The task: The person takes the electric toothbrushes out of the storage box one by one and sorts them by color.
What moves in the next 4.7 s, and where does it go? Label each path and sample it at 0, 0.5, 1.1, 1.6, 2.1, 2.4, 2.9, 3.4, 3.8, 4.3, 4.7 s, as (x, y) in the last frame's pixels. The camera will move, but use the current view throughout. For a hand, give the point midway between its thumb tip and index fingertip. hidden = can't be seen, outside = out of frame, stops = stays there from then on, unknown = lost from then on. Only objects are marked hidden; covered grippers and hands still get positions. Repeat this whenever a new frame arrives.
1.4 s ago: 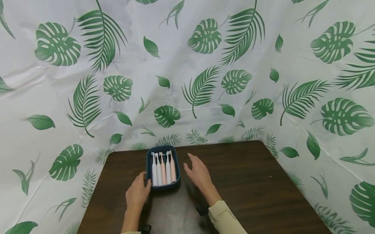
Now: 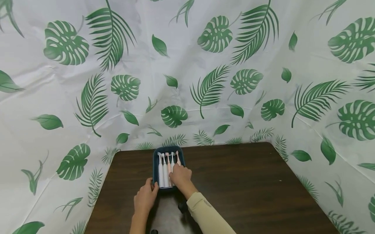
white electric toothbrush: (173, 167) (170, 166) (174, 151) (189, 147) (195, 148) stops
right hand: (175, 173) (174, 174) (176, 160) (190, 147) (195, 149) (197, 148) (198, 150) stops

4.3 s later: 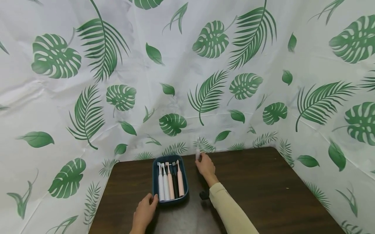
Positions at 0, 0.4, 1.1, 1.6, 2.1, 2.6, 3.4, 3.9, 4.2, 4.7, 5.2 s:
right hand: (200, 158) (200, 159) (197, 168) (180, 170) (169, 179) (162, 187) (162, 187) (161, 187) (160, 188) (159, 189) (159, 191)

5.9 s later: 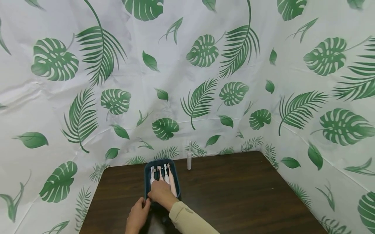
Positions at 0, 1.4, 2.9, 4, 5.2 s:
white electric toothbrush: (153, 182) (173, 158) (190, 163) (191, 165) (192, 166)
right hand: (154, 192) (175, 166) (192, 168) (193, 171) (181, 174)

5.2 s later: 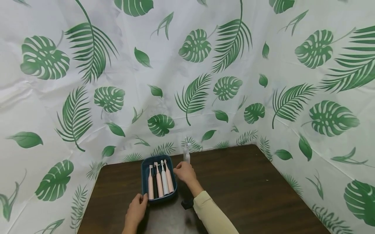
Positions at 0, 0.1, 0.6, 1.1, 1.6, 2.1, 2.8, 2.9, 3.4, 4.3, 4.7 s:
white electric toothbrush: (164, 179) (164, 179) (164, 179) (162, 179) (163, 177) (162, 177) (161, 175) (161, 175) (167, 165) (185, 160) (191, 163)
right hand: (177, 170) (175, 170) (167, 180) (164, 183) (163, 182) (163, 183) (162, 185) (163, 183) (169, 168) (186, 162) (192, 166)

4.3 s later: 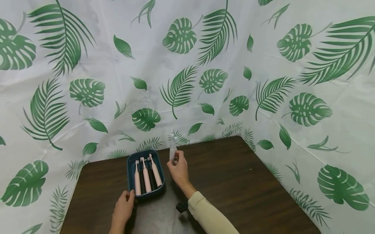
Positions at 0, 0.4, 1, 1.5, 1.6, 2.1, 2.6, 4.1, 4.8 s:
white electric toothbrush: (172, 155) (178, 157) (178, 158) (178, 160) stops
right hand: (174, 157) (179, 160) (179, 162) (179, 163) (180, 163) (180, 163) (180, 163) (171, 173) (153, 173)

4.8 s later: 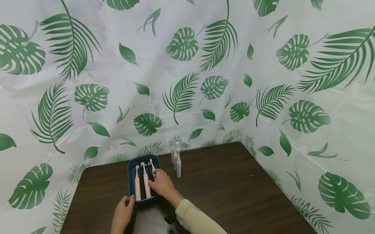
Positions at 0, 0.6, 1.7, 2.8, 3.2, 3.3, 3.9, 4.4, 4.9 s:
pink electric toothbrush: (146, 182) (145, 179) (144, 179) (146, 174) (154, 169) (158, 167) (179, 167) (189, 156) (190, 149)
right hand: (153, 178) (148, 186) (146, 185) (149, 180) (157, 173) (160, 171) (180, 171) (190, 158) (191, 149)

